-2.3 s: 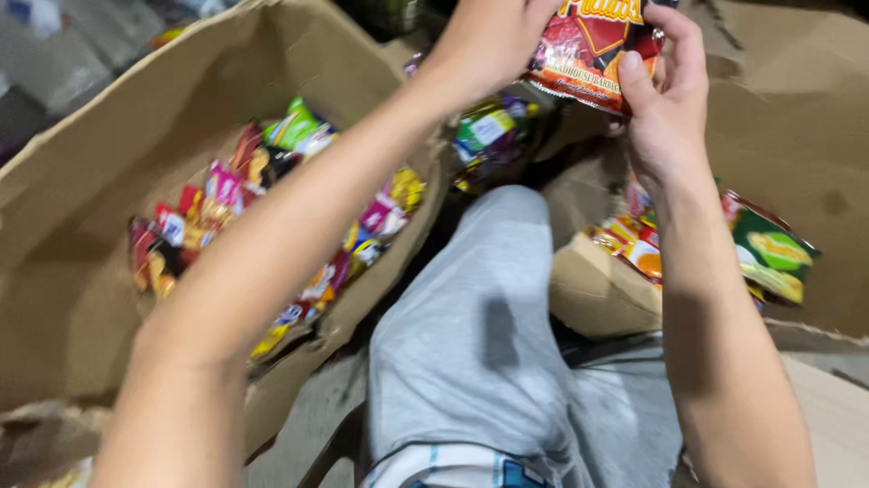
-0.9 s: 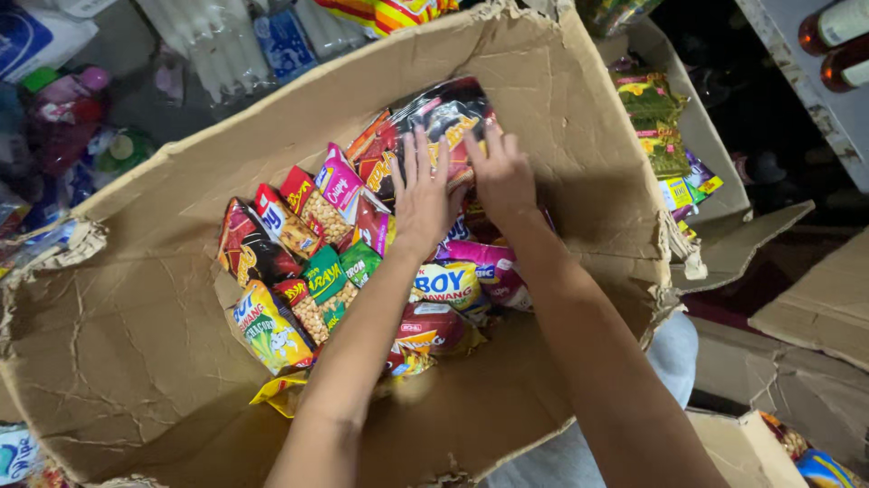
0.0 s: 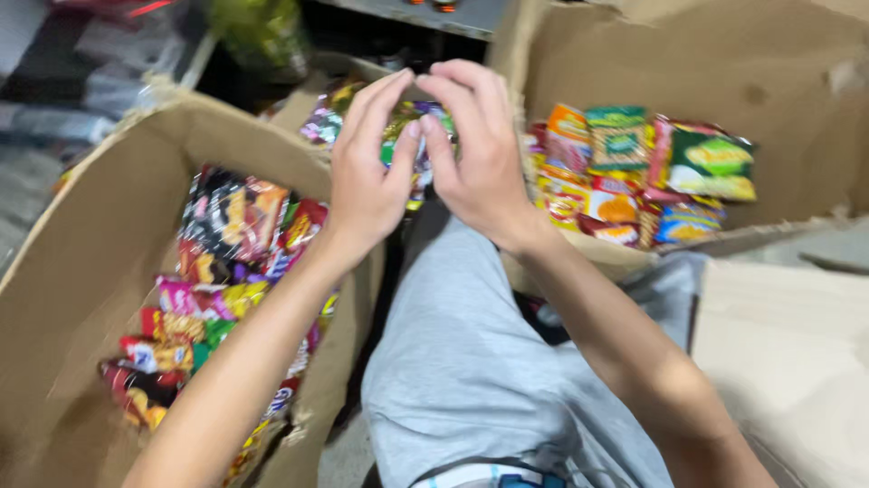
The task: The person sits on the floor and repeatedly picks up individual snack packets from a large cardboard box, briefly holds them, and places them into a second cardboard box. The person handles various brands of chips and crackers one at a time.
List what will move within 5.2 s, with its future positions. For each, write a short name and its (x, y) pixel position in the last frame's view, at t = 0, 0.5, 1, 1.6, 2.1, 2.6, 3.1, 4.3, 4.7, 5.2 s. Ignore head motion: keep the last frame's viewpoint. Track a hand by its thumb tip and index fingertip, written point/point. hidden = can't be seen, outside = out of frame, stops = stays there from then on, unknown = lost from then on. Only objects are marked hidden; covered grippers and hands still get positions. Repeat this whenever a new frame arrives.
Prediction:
orange and pink cracker packet: (568, 138) (568, 138) (568, 138) (569, 166) (574, 187) (648, 114) (506, 102) (192, 255) (214, 266) (215, 244)
left hand: (412, 125)/(404, 76) (625, 144)/(631, 124) (568, 174)/(561, 166) (560, 194)/(540, 187) (574, 191)/(553, 192) (645, 127)/(622, 110) (493, 118)/(475, 93) (227, 294)/(163, 278) (244, 308)/(186, 268) (221, 204)/(186, 176)
right hand: (430, 119)/(428, 82) (645, 140)/(645, 128) (596, 182)/(592, 182) (578, 202)/(584, 204) (582, 204)/(582, 206) (667, 132)/(653, 130) (527, 102)/(516, 95) (240, 253)/(231, 224) (271, 293)/(251, 256) (239, 241)/(227, 203)

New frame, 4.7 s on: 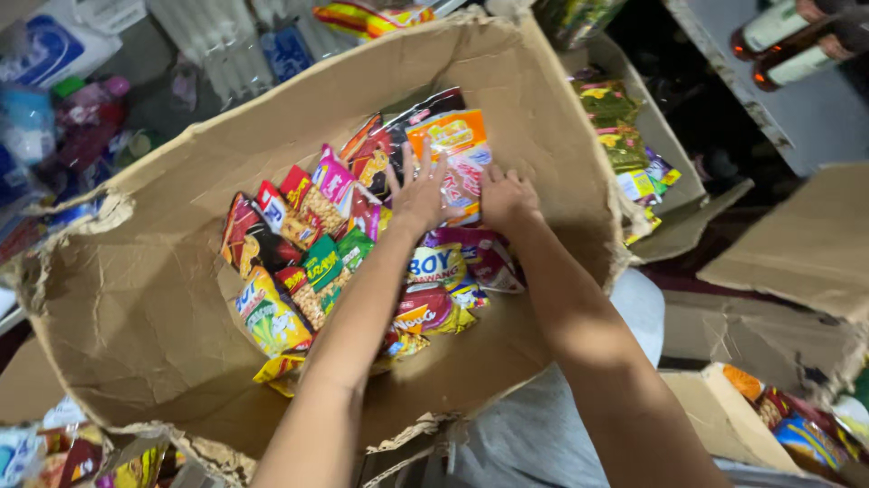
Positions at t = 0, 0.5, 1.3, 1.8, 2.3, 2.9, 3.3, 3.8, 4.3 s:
orange and pink cracker packet: (452, 163) (456, 143) stops
yellow cracker packet with red logo: (805, 361) (805, 361) (805, 361) (710, 344) (717, 335) (821, 365) outside (700, 264) (403, 177)
left hand: (462, 220)/(442, 151) (628, 149)/(626, 100) (836, 356)/outside (714, 331)/(710, 302) (707, 333)/(700, 297) (817, 344)/(797, 329) outside (692, 271)/(680, 228) (401, 215)/(321, 134)
right hand: (484, 222)/(489, 176) (671, 213)/(711, 173) (857, 353)/(842, 342) (725, 348)/(733, 363) (719, 348)/(750, 371) outside/(855, 382) outside (724, 371)/(794, 323) (452, 215)/(437, 161)

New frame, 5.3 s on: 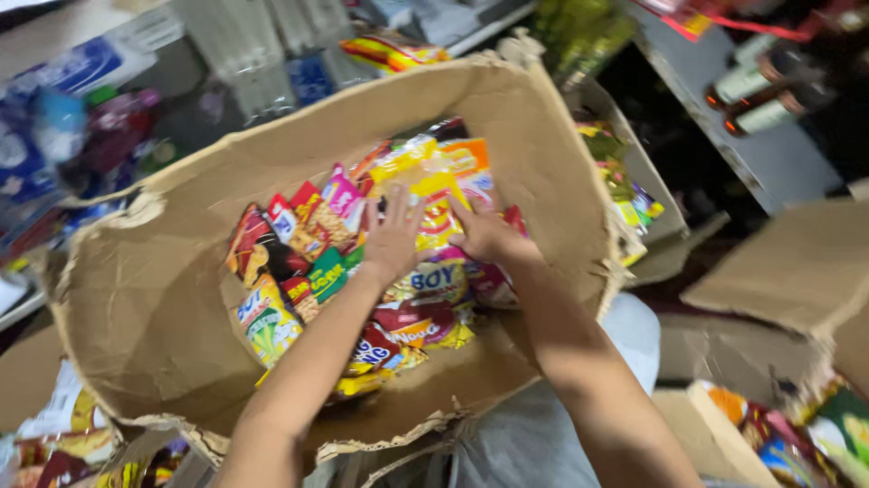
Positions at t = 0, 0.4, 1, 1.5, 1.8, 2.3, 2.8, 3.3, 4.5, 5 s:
yellow cracker packet with red logo: (424, 194) (410, 178) stops
maroon Nova chip bag: hidden hidden hidden (658, 367) (629, 366) (631, 366) (706, 362) outside (335, 171) (315, 166)
left hand: (436, 254)/(423, 199) (595, 238)/(597, 212) outside (697, 354)/(680, 346) (667, 360)/(650, 350) (670, 366)/(659, 337) (769, 352)/(747, 327) outside (265, 146)/(281, 153) (284, 173)/(239, 135)
right hand: (453, 241)/(453, 195) (633, 242)/(648, 198) outside (741, 387)/(742, 384) (697, 385)/(692, 387) (689, 381)/(698, 395) (801, 397)/(787, 400) outside (338, 198)/(360, 133) (303, 180)/(305, 126)

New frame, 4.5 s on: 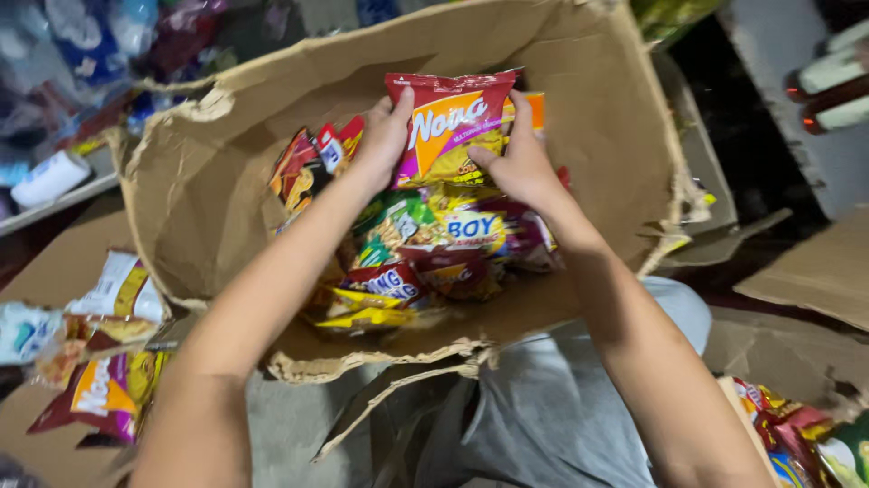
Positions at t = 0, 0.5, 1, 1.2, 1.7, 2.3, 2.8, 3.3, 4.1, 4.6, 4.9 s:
maroon Nova chip bag: (448, 129) (428, 122) (442, 109) (443, 110) (443, 127) stops
Boy Bawang Chichacorn packet: (822, 374) (822, 374) (822, 374) (822, 374) (822, 374) (822, 374) (822, 374) (692, 342) (807, 410) outside outside
left hand: (409, 86)/(418, 97) (414, 118)/(378, 73) (464, 150)/(454, 90) (466, 147)/(457, 91) (595, 143)/(588, 82) outside (795, 378)/(783, 352) (707, 339)/(674, 327) (854, 391)/(805, 380) outside outside
right hand: (472, 150)/(512, 84) (434, 128)/(450, 71) (460, 107)/(461, 71) (468, 113)/(470, 79) (618, 140)/(642, 98) outside outside (712, 360)/(710, 361) outside/(837, 418) outside outside

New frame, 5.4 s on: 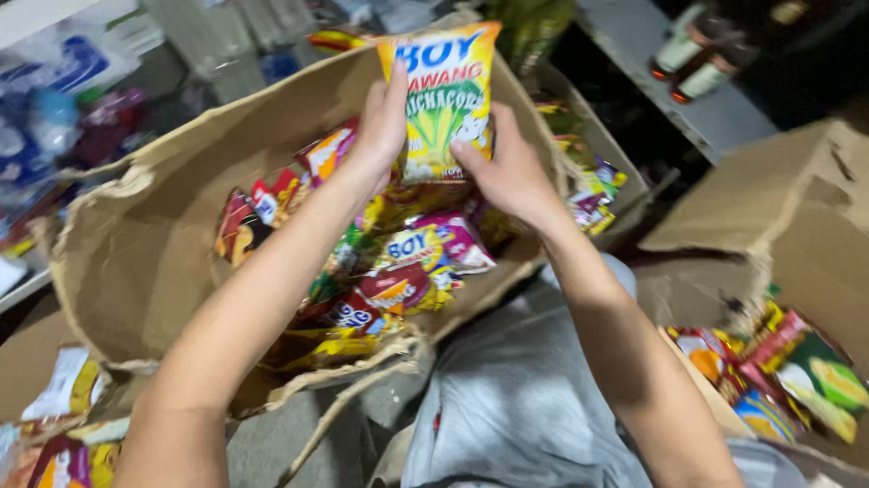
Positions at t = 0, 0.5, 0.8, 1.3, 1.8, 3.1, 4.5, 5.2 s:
Boy Bawang Chichacorn packet: (441, 106) (308, 179) (308, 179) (313, 157) (304, 168) stops
maroon Nova chip bag: hidden hidden hidden hidden hidden (650, 393) (786, 193) (395, 109)
left hand: (402, 63)/(435, 84) (312, 186)/(250, 157) (329, 210)/(282, 148) (331, 196)/(313, 134) (654, 187)/(677, 138) (690, 369)/(687, 363) (754, 119)/(739, 117) (356, 91)/(332, 87)
right hand: (458, 147)/(482, 108) (319, 192)/(312, 143) (327, 183)/(306, 150) (357, 192)/(354, 156) (675, 185)/(697, 159) (686, 376)/(692, 369) outside/(859, 171) (399, 120)/(428, 61)

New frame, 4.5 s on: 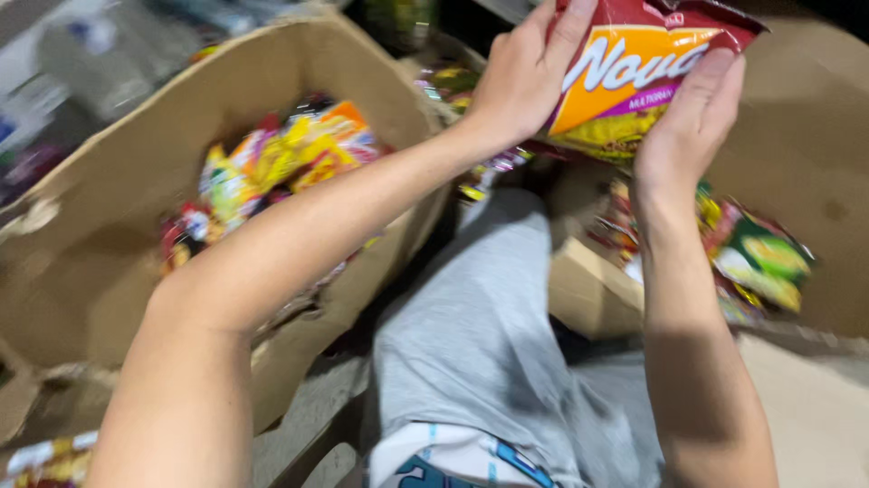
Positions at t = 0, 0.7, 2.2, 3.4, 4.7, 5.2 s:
maroon Nova chip bag: (641, 79) (274, 106) (307, 135) stops
maroon Nova chip bag: hidden hidden hidden (569, 192) (583, 239) (666, 176)
left hand: (578, 8)/(579, 16) (222, 97)/(201, 100) (376, 84)/(373, 39) (559, 193)/(531, 181) (591, 203)/(561, 200) (679, 139)/(636, 127)
right hand: (723, 60)/(696, 37) (273, 115)/(282, 46) (439, 111)/(456, 79) (585, 221)/(595, 218) (612, 232)/(594, 257) (718, 190)/(701, 195)

